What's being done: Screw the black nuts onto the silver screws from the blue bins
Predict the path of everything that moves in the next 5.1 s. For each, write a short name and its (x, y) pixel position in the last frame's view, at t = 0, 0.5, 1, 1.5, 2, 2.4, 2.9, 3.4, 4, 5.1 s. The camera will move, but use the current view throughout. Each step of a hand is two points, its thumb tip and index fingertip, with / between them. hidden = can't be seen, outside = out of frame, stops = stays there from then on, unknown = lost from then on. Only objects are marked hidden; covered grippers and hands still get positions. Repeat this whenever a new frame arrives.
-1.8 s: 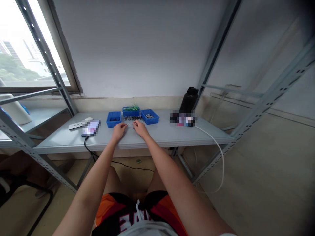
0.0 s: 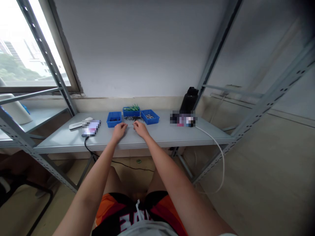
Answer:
right hand: (134, 124)/(132, 126) (134, 128)/(130, 128) (140, 122)/(145, 111) (135, 126)/(135, 124) (136, 125)/(136, 126) (140, 122)/(136, 121) (134, 126)/(131, 127) (134, 127)/(132, 125) (134, 125)/(133, 126) (132, 126)/(131, 126)

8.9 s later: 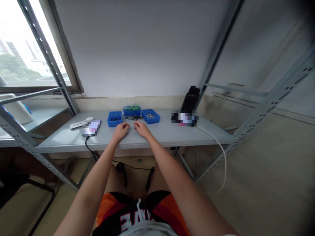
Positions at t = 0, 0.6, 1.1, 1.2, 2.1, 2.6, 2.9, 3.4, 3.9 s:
right hand: (134, 125)/(133, 126) (135, 124)/(134, 125) (137, 128)/(132, 126) (137, 128)/(132, 127) (139, 123)/(137, 116) (143, 122)/(146, 114) stops

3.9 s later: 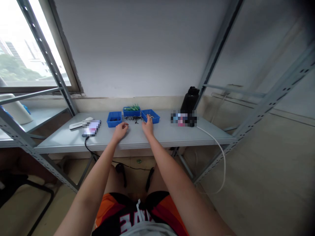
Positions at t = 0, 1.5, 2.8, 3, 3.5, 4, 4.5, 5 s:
small dark screw: hidden hidden hidden hidden (133, 115) (134, 111) (136, 111) (138, 110)
left hand: (127, 127)/(129, 125) (127, 127)/(129, 126) (130, 127)/(131, 128) (130, 128)/(131, 128) (133, 116)/(133, 116) (134, 112)/(134, 112) (136, 113)/(138, 112) (136, 114)/(136, 116)
right hand: (143, 122)/(146, 114) (138, 126)/(134, 126) (132, 129)/(130, 129) (131, 130)/(129, 130) (134, 116)/(133, 119) (134, 110)/(134, 113) (137, 111)/(136, 113) (140, 107)/(137, 109)

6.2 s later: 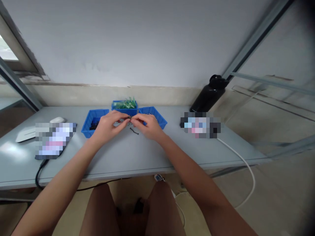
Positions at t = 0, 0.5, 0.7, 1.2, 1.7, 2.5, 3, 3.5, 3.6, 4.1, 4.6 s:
small dark screw: (130, 118) (131, 120) (131, 119) (129, 119) (129, 120) (108, 106) hidden hidden hidden hidden hidden
small dark screw: (136, 133) (136, 133) (136, 133) (136, 133) (136, 133) (136, 133) (133, 133) (126, 121) (130, 120) stops
left hand: (128, 121)/(129, 119) (129, 122)/(131, 121) (129, 123)/(131, 119) (128, 123)/(128, 122) (126, 122)/(126, 121) (106, 108)/(105, 108) (119, 116)/(121, 115) (123, 125)/(127, 124) (125, 126)/(128, 125) (129, 125)/(129, 126) (128, 122)/(128, 122)
right hand: (131, 121)/(130, 124) (131, 121)/(131, 124) (131, 121)/(130, 124) (129, 123)/(128, 120) (130, 122)/(129, 124) (132, 122)/(128, 119) (135, 132)/(130, 133) (132, 127)/(125, 124) (133, 122)/(128, 121) (132, 120)/(132, 119) (133, 119)/(132, 120)

